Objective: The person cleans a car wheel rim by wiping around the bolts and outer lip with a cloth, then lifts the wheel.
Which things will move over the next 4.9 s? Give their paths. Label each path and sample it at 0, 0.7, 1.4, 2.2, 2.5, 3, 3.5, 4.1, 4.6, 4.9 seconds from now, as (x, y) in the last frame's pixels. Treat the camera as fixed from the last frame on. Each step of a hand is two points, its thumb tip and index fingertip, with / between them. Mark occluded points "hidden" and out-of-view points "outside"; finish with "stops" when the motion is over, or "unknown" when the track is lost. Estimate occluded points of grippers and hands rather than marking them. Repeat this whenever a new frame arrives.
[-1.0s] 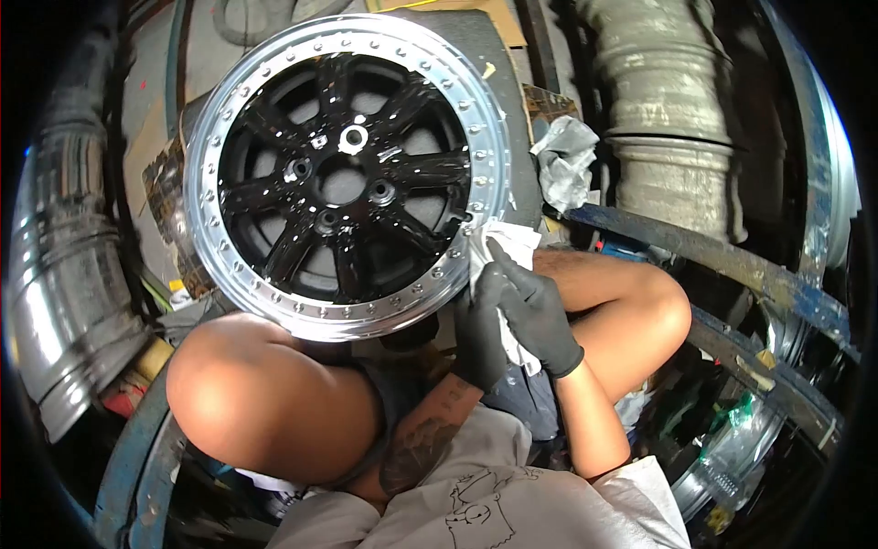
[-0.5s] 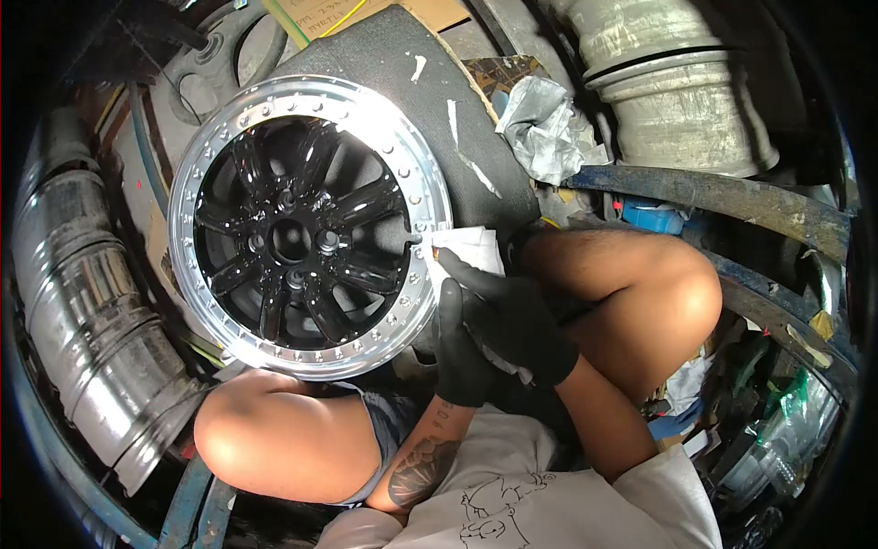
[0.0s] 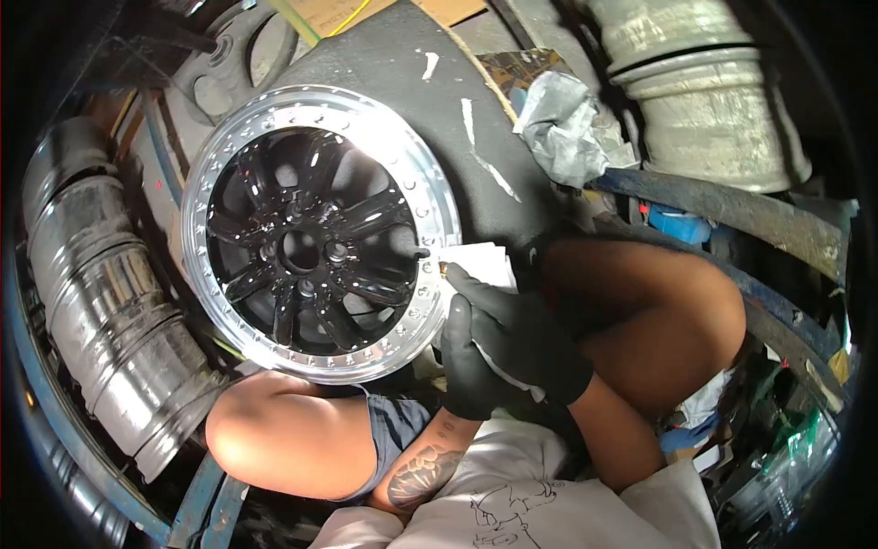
white wiping cloth: (480, 277) (477, 278) (471, 276) (469, 270) (474, 286) (475, 285) (482, 266) (469, 263) (463, 431) (530, 532)
left hand: (471, 305)/(484, 278) (457, 306)/(487, 286) (481, 296)/(480, 279) (451, 297)/(494, 272) (462, 309)/(488, 278) (493, 298)/(452, 278) (461, 314)/(490, 296) (485, 315)/(499, 284) (494, 357)/(532, 331) (565, 415)/(573, 397)
right hand: (478, 314)/(449, 267) (480, 326)/(457, 273) (468, 318)/(447, 268) (476, 307)/(443, 267) (478, 332)/(456, 280) (459, 332)/(453, 278) (483, 310)/(456, 264) (486, 319)/(451, 275) (493, 356)/(489, 291) (611, 396)/(652, 301)

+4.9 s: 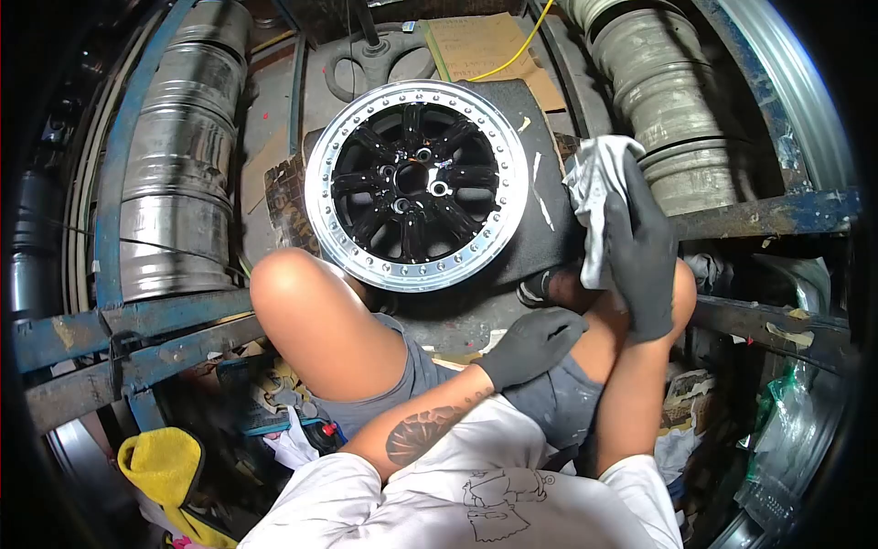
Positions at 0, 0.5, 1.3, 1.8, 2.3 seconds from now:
white wiping cloth: (595, 196) (588, 181) (574, 162) stops
left hand: (576, 329)/(581, 323) (452, 303)/(447, 277) (320, 172)/(328, 187) (281, 87)/(301, 90) (419, 191)/(428, 169)
right hand: (616, 197)/(624, 155) (579, 174)/(568, 164) (482, 142)/(501, 114) (520, 211)/(525, 196) (578, 124)/(568, 123)

